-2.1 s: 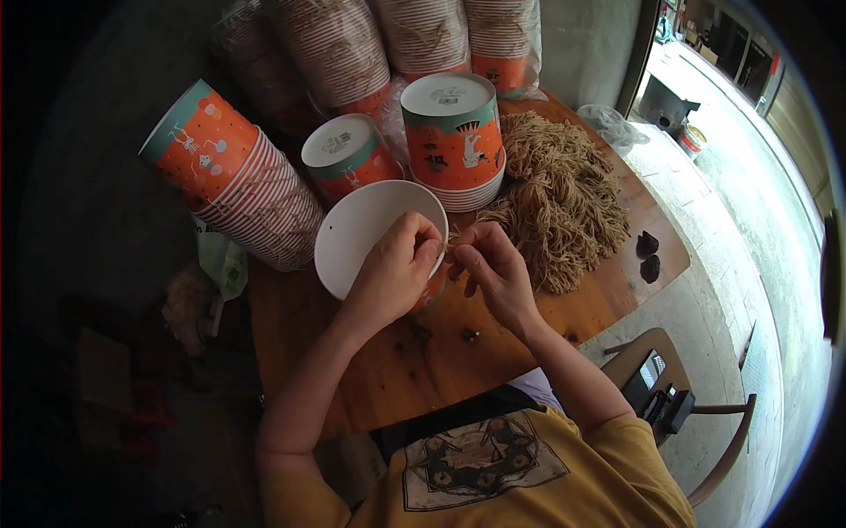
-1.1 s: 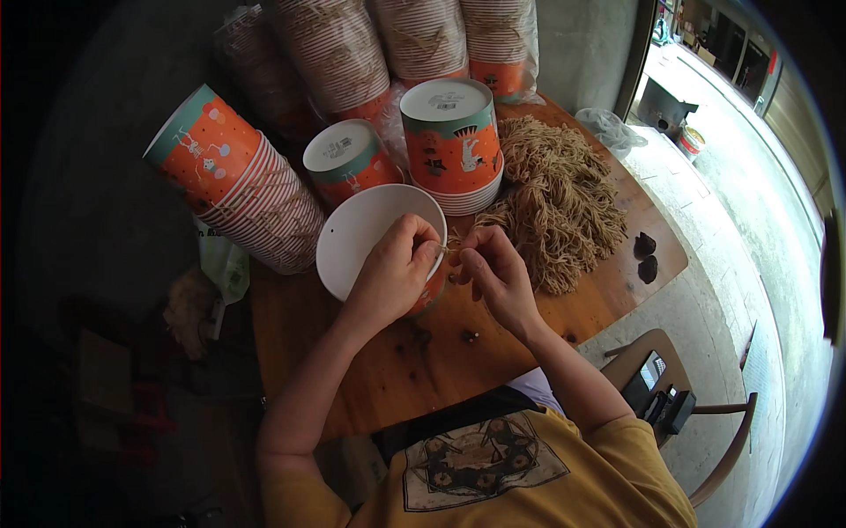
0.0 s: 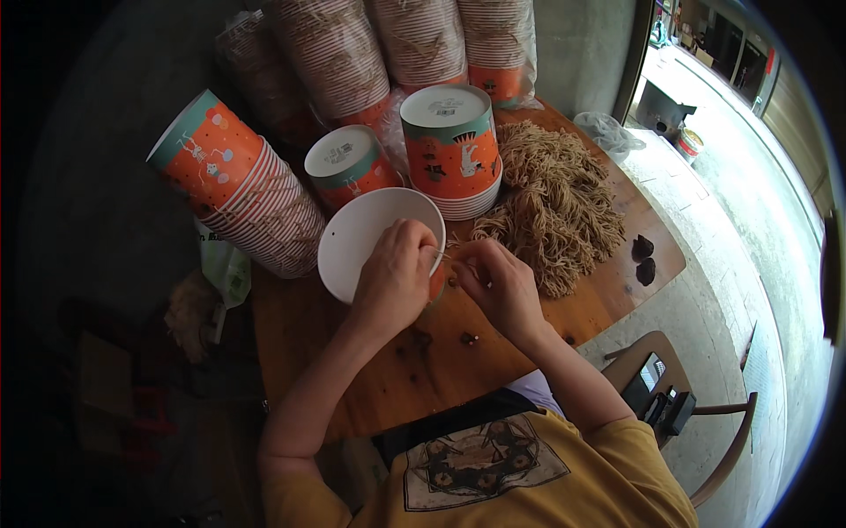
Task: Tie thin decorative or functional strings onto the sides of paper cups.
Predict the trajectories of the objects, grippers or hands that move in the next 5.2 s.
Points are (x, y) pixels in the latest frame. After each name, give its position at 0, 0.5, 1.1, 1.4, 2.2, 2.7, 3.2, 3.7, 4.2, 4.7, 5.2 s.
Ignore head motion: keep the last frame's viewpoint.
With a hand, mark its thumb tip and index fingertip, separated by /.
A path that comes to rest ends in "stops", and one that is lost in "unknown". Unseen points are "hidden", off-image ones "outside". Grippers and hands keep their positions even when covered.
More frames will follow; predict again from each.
orange paper bucket: (381, 249) (387, 243) (380, 245) (399, 240) (391, 259) (388, 261) (391, 255) (400, 249) stops
thin twine string: (446, 257) (435, 260) (420, 260) (414, 240) (428, 272) (415, 245) (447, 243) (434, 209) (430, 207) (434, 210) (438, 213)
left hand: (429, 250)/(421, 242) (395, 298)/(388, 290) (414, 276)/(414, 269) (362, 275)/(370, 272) (427, 288)/(419, 267) (393, 277)/(400, 249) (413, 299)/(423, 271) (402, 281)/(416, 251) (407, 282)/(418, 251) (415, 285)/(426, 256) (423, 284)/(435, 261)
right hand: (459, 269)/(465, 258) (447, 242)/(443, 229) (421, 236)/(414, 229) (467, 202)/(448, 203) (576, 200)/(558, 209) (461, 276)/(455, 263) (511, 241)/(521, 231) (454, 279)/(460, 273) (439, 276)/(443, 268) (442, 273)/(448, 272) (445, 275)/(451, 275)

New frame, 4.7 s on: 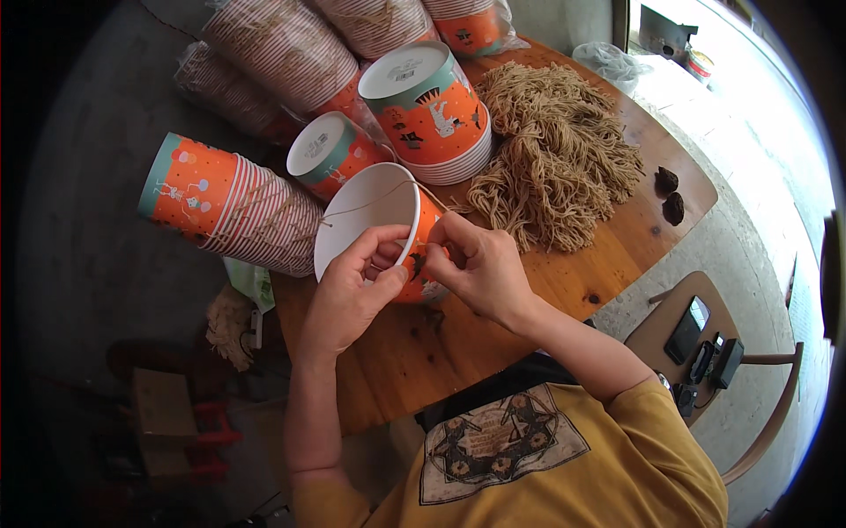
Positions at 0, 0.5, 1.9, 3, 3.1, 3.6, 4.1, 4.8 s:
orange paper bucket: (381, 232) (383, 233) (381, 245) (384, 246) (384, 243) (373, 249) (381, 247) (392, 247)
thin twine string: (411, 182) (418, 184) (405, 204) (394, 214) (393, 216) (425, 198) (407, 187) (355, 249)
left hand: (404, 267)/(412, 234) (412, 264)/(424, 236) (433, 225)/(445, 244) (453, 220)/(465, 224) (451, 217)/(462, 224) (422, 222)/(428, 222) (417, 219)/(428, 211) (440, 210)/(442, 196)
right hand: (433, 249)/(440, 246) (438, 249)/(445, 248) (455, 246)/(455, 238) (457, 245)/(458, 235) (457, 245)/(457, 236) (451, 245)/(453, 235) (443, 226)/(450, 220) (436, 226)/(438, 217)

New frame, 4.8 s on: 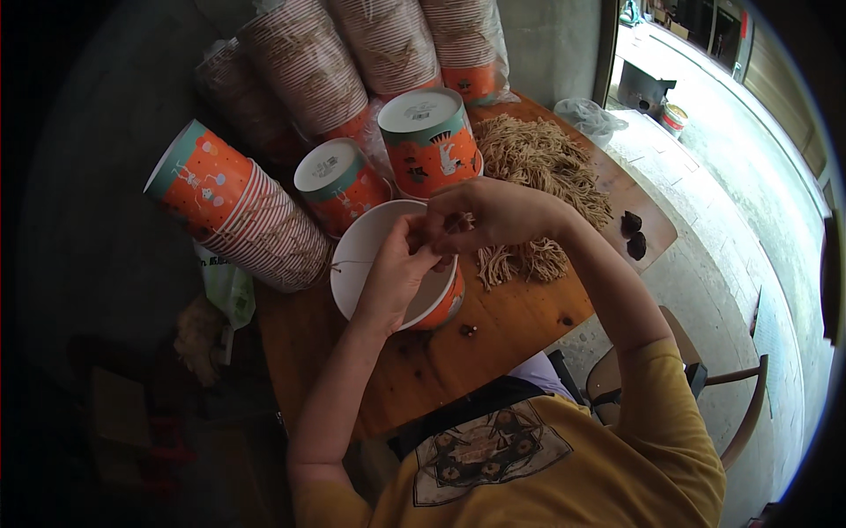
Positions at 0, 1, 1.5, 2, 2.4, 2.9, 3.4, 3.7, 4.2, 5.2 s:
thin twine string: (365, 263) (467, 227) (450, 232) (442, 211) (467, 239) (467, 240) (389, 229) (391, 224) (405, 222) (398, 224)
left hand: (444, 236)/(444, 225) (460, 233)/(465, 230) (461, 236)/(468, 231) (457, 240)/(457, 232) (459, 246)/(454, 234) (462, 249)/(453, 237) (452, 249)/(445, 237) (447, 247)/(443, 232) (433, 252)/(433, 233) (451, 247)/(448, 236)
right hand: (443, 248)/(444, 241) (481, 241)/(485, 233) (464, 260)/(471, 253) (477, 234)/(471, 217) (479, 240)/(480, 236) (480, 230)/(487, 229) (464, 250)/(465, 235) (466, 248)/(468, 237) (462, 252)/(464, 243) (473, 250)/(476, 241)

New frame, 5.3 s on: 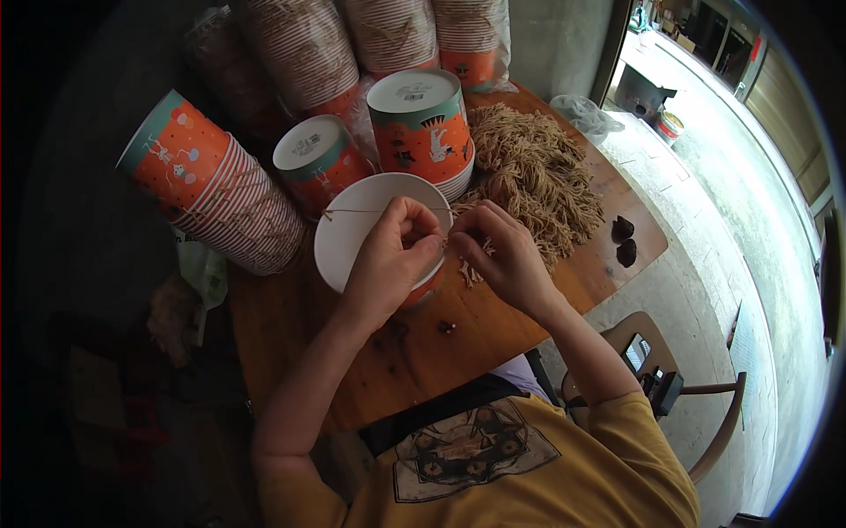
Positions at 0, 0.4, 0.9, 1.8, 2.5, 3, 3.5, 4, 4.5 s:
thin twine string: (378, 211) (378, 210) (414, 222) (369, 224) (367, 226) (367, 225) stops

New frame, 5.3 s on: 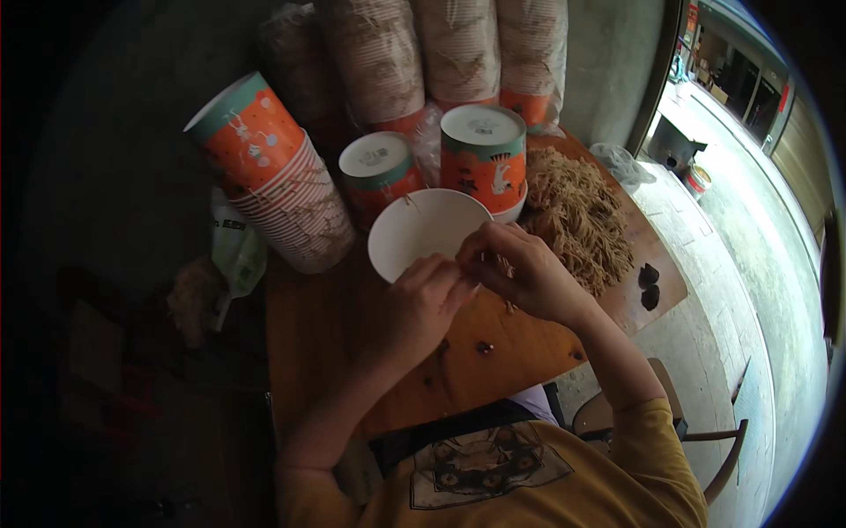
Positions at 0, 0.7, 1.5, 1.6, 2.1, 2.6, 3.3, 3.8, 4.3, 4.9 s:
orange paper bucket: (431, 243) (428, 250) (206, 86) (207, 99) (239, 124) (244, 132) stops
orange paper bucket: (381, 174) (381, 174) (381, 174) (381, 174) (378, 187) (363, 153) (341, 207) (386, 202) (396, 199) (396, 199)
orange paper bucket: hidden hidden hidden hidden hidden hidden (337, 285) (277, 324) (345, 301) (370, 284)
thin twine string: (456, 253) (456, 272) hidden hidden hidden hidden hidden hidden hidden hidden
left hand: (473, 287)/(464, 274) (452, 287)/(454, 266) (148, 121)/(137, 62) (195, 128)/(138, 86) (216, 124)/(179, 101) (323, 223)/(324, 217) (317, 301)/(320, 281) (237, 376)/(242, 360) (346, 333)/(340, 315) (360, 331)/(360, 302)
right hand: (477, 270)/(472, 258) (483, 256)/(477, 256) (241, 13)/(244, 20) (243, 14)/(247, 25) (361, 191)/(372, 142) (367, 149)/(373, 115) (380, 154)/(376, 150) (447, 201)/(408, 216) (451, 252)/(439, 256) (556, 291)/(550, 281)

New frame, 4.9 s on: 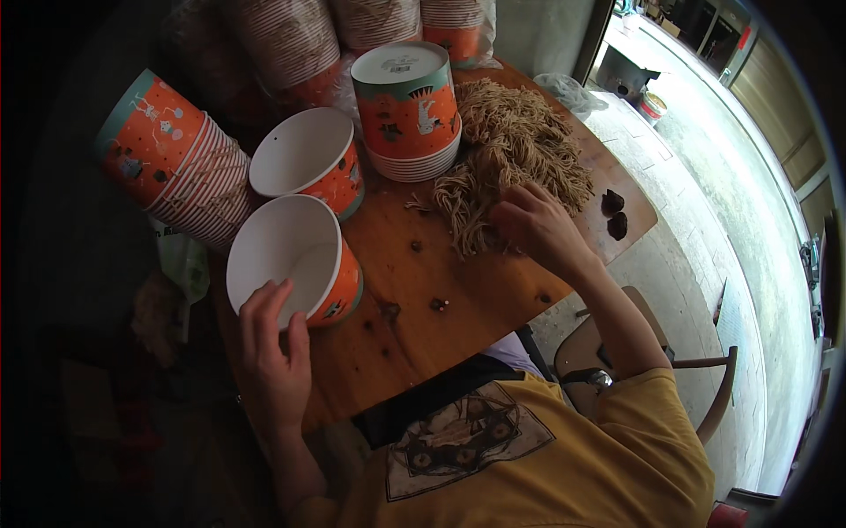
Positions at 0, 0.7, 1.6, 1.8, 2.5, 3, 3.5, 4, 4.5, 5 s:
orange paper bucket: (295, 263) (289, 265) (342, 250) (343, 246) (357, 258) (355, 256) (357, 259) (355, 274) (365, 268) (366, 273)
thin twine string: hidden (452, 301) (401, 242) (409, 242) (411, 221) (412, 222) (412, 214) hidden hidden hidden
left hand: (297, 316)/(288, 285) (269, 335)/(278, 313) (296, 289)/(310, 255) (298, 296)/(307, 273) (306, 296)/(324, 246) (306, 279)/(322, 254) (302, 280)/(313, 255) (305, 288)/(318, 216) (305, 294)/(320, 269) (327, 278)/(339, 238)
right hand: (509, 230)/(501, 220) (425, 436)/(410, 428) (401, 242)/(398, 238) (413, 233)/(409, 230) (419, 219)/(417, 216) (419, 218)/(417, 216) (420, 209)/(418, 206) (405, 224)/(404, 213) (413, 206)/(416, 204) (414, 219)/(414, 210)

